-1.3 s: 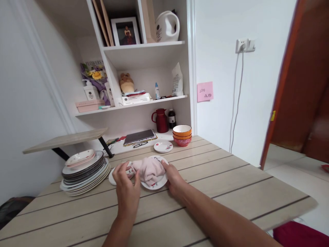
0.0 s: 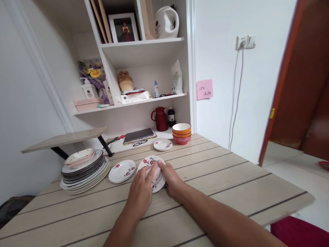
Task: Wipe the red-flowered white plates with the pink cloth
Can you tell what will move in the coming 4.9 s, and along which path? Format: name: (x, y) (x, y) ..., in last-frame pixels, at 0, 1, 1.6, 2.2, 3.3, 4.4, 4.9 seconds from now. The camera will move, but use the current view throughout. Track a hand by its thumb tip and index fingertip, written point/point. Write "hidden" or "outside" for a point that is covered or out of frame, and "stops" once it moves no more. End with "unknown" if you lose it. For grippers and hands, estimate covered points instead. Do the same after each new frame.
pink cloth: (155, 174) (157, 175) (156, 177) (153, 172) (148, 169) (150, 169) (155, 172)
left hand: (146, 185)/(156, 164) (154, 180)/(161, 177) (154, 185)/(159, 174) (152, 178)/(154, 172) (146, 175)/(147, 170) (148, 174)/(147, 167) (154, 177)/(155, 171)

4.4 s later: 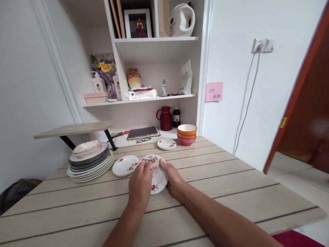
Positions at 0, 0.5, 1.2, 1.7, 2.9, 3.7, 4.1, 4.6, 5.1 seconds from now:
red-flowered white plate: (154, 174) (152, 173) (153, 173) (156, 167) (154, 174) (157, 168) (153, 176) (154, 169) (153, 176)
pink cloth: (154, 166) (159, 169) (160, 168) (161, 168) (150, 164) (152, 164) (153, 164) (163, 171) (149, 165)
left hand: (151, 170)/(151, 163) (157, 174)/(158, 168) (156, 174)/(158, 167) (157, 175)/(158, 168) (147, 169)/(146, 163) (150, 172)/(150, 165) (149, 170)/(149, 163) (162, 179)/(163, 173) (145, 170)/(145, 163)
right hand: (159, 159)/(154, 163) (160, 159)/(155, 162) (160, 159)/(155, 163) (163, 157)/(158, 160) (159, 159)/(153, 162) (165, 157)/(159, 159) (157, 161)/(152, 164) (163, 157)/(159, 163) (157, 159)/(151, 163)

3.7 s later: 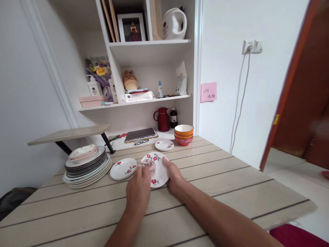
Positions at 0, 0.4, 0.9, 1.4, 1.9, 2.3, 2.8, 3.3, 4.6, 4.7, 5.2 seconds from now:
red-flowered white plate: (155, 170) (151, 179) (152, 171) (151, 178) (155, 170) (151, 179) (151, 176) (156, 170) (155, 171) (156, 169) (158, 166)
pink cloth: (150, 166) (151, 166) (160, 172) (147, 167) (152, 168) (147, 165) (159, 170) (148, 164) (158, 167) (159, 166) (160, 165)
left hand: (147, 174)/(148, 168) (147, 172)/(146, 165) (160, 180)/(161, 175) (143, 172)/(143, 165) (151, 174)/(150, 170) (145, 171)/(143, 165) (158, 179)/(161, 172) (146, 172)/(145, 169) (155, 174)/(152, 164) (154, 174)/(151, 162) (142, 162)/(147, 162)
right hand: (162, 158)/(157, 161) (154, 163)/(150, 166) (160, 158)/(157, 165) (155, 161)/(149, 165) (162, 158)/(157, 160) (154, 162)/(149, 166) (157, 160)/(155, 166) (162, 158)/(156, 162) (161, 160)/(155, 163) (162, 160)/(156, 162) (164, 157)/(158, 158)

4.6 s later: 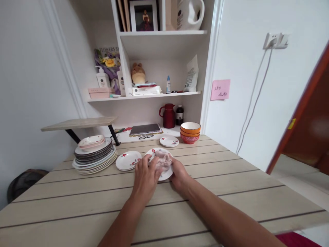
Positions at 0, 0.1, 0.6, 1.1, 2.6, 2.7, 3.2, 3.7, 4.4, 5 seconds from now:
red-flowered white plate: (159, 165) (161, 163) (163, 160) (159, 161) (161, 165) (161, 165) (158, 163) (151, 160) (160, 164) (151, 161)
pink cloth: (163, 161) (165, 160) (165, 159) (161, 160) (158, 157) (160, 154) (155, 163) (155, 161) (158, 158) (150, 169)
left hand: (160, 168)/(158, 158) (159, 167)/(157, 155) (147, 155)/(152, 155) (154, 155)/(160, 152) (154, 155)/(162, 154) (154, 155)/(162, 153) (151, 155)/(159, 153) (144, 155)/(152, 150) (153, 153)/(161, 152) (141, 155)/(152, 152)
right hand: (166, 155)/(160, 157) (168, 155)/(161, 156) (169, 152)/(163, 153) (165, 152)/(162, 152) (162, 159)/(154, 152) (165, 158)/(156, 149) (159, 164)/(150, 157) (159, 164)/(151, 157) (160, 160)/(153, 152) (153, 171)/(144, 165)

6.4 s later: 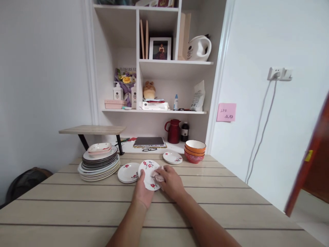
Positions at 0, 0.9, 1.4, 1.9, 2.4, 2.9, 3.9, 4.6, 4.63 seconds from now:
red-flowered white plate: (151, 175) (150, 176) (160, 179) (153, 178) (154, 178) (160, 182) stops
pink cloth: (158, 176) (153, 182) (163, 172) (153, 185) (163, 173) (158, 173) (162, 172) (159, 173) (160, 173)
left hand: (147, 169)/(152, 164) (145, 171)/(151, 166) (156, 171)/(162, 169) (149, 172)/(156, 169) (149, 171)/(155, 167) (156, 171)/(161, 170) stops
right hand: (161, 180)/(155, 171) (156, 186)/(149, 178) (164, 176)/(160, 167) (156, 186)/(149, 177) (164, 178)/(160, 170) (159, 178)/(155, 170) (165, 176)/(161, 168) (161, 177)/(157, 169) (161, 177)/(158, 169)

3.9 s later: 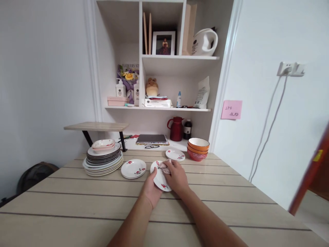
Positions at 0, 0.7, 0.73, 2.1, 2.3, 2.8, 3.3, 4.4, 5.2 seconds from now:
pink cloth: (165, 168) (162, 170) (163, 170) (158, 174) (167, 168) (163, 171) (159, 173) (162, 169) (163, 170)
left hand: (159, 167)/(163, 165) (158, 168)/(165, 167) (158, 168)/(164, 167) (152, 167)/(158, 165) (160, 167)/(167, 167) (153, 168)/(158, 165) (154, 168)/(160, 164) (158, 167)/(164, 166) (161, 169)/(167, 168)
right hand: (167, 173)/(163, 165) (164, 173)/(160, 165) (164, 173)/(160, 165) (161, 178)/(156, 171) (168, 172)/(165, 164) (166, 177)/(161, 168) (163, 179)/(157, 170) (163, 174)/(158, 166) (163, 174)/(159, 166)

